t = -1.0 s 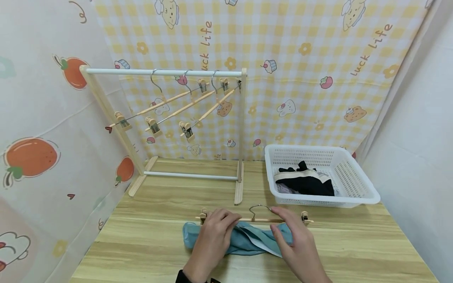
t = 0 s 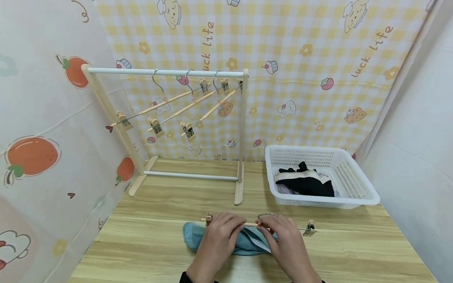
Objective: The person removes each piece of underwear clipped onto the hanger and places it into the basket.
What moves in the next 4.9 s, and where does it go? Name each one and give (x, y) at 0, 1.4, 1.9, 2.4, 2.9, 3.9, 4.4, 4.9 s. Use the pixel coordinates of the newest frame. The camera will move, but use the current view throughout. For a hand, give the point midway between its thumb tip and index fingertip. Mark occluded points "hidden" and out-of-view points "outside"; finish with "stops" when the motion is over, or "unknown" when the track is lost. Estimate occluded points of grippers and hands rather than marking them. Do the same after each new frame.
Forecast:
left hand: (243, 226) (216, 209) (217, 212) (215, 215) (215, 215) (220, 210) (226, 209) (247, 220)

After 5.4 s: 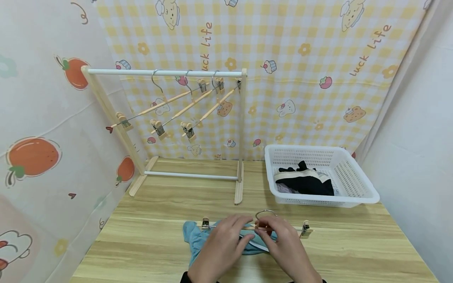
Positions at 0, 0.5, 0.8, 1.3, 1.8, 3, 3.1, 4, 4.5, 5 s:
teal underwear: (248, 244) (248, 244) (248, 244) (248, 244) (248, 244) (232, 242) (232, 244) (238, 254) (259, 238) (284, 200)
wooden clip hanger: (255, 227) (254, 227) (253, 227) (245, 222) (224, 211) (217, 209) (217, 209) (218, 210) (215, 210) (214, 211)
left hand: (251, 228) (251, 231) (250, 231) (241, 224) (222, 214) (214, 212) (214, 212) (214, 211) (212, 212) (211, 214)
right hand: (253, 231) (253, 231) (253, 230) (257, 226) (255, 223) (224, 244) (226, 245) (243, 244) (271, 224) (300, 189)

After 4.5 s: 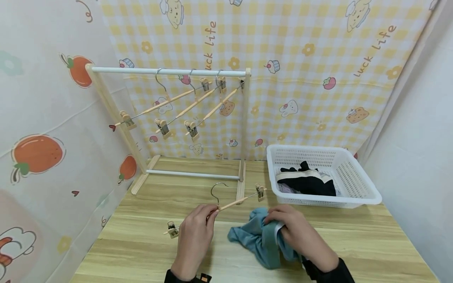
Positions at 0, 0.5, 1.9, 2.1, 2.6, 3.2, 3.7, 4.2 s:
teal underwear: (265, 238) (292, 201) (319, 163) (318, 172) stops
right hand: (274, 224) (303, 189) (330, 142) (328, 145) (328, 144) (315, 154) (301, 189) (284, 219)

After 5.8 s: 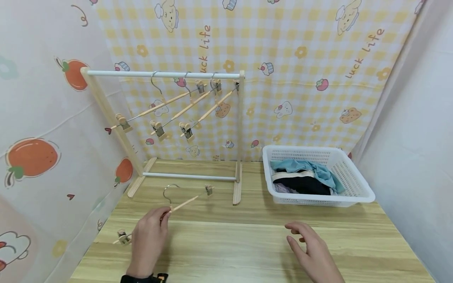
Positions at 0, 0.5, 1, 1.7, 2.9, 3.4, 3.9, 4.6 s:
wooden clip hanger: (171, 211) (137, 194) (101, 170) (92, 132) (127, 95) (138, 100) (140, 104) (143, 104)
left hand: (166, 213) (130, 196) (91, 171) (82, 132) (118, 94) (129, 99) (131, 104) (130, 99)

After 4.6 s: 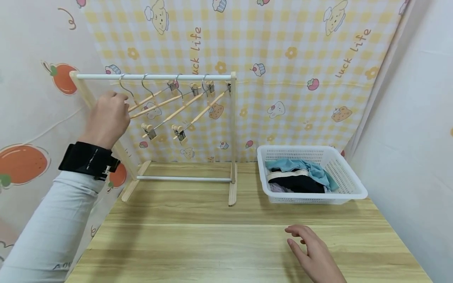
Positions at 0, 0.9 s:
left hand: (121, 101) (161, 126)

